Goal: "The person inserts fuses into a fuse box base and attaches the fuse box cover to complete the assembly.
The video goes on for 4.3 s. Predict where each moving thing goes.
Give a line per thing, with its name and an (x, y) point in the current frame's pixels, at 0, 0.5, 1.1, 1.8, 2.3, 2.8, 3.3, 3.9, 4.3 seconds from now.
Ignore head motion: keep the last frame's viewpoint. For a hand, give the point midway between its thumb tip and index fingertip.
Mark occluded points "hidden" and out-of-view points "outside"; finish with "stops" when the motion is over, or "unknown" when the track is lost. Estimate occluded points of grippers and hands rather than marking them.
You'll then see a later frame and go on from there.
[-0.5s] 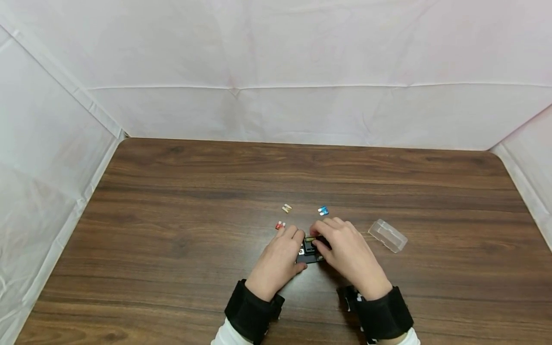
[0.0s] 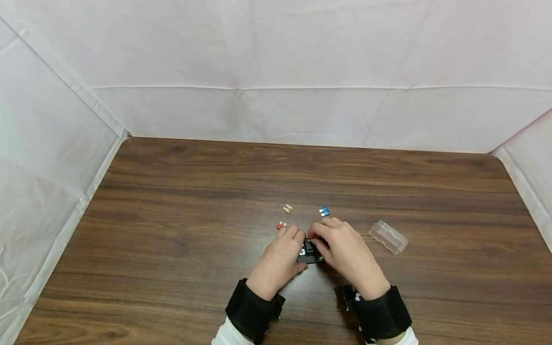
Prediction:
right hand: (313, 236) (312, 237) (312, 236) (312, 236) (311, 237) (314, 238) (313, 220) (298, 215) (295, 214)

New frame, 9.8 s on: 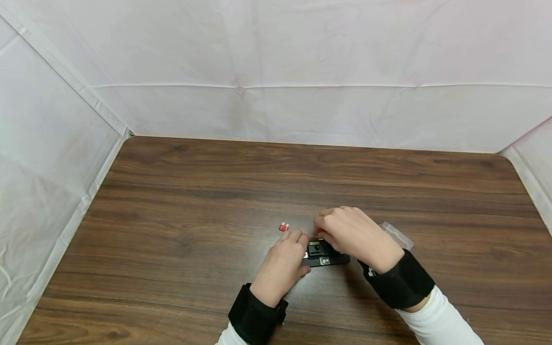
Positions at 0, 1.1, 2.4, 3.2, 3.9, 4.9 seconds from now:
black fuse box base: (324, 253) (314, 256) stops
right hand: (323, 232) (322, 249) (319, 249) stops

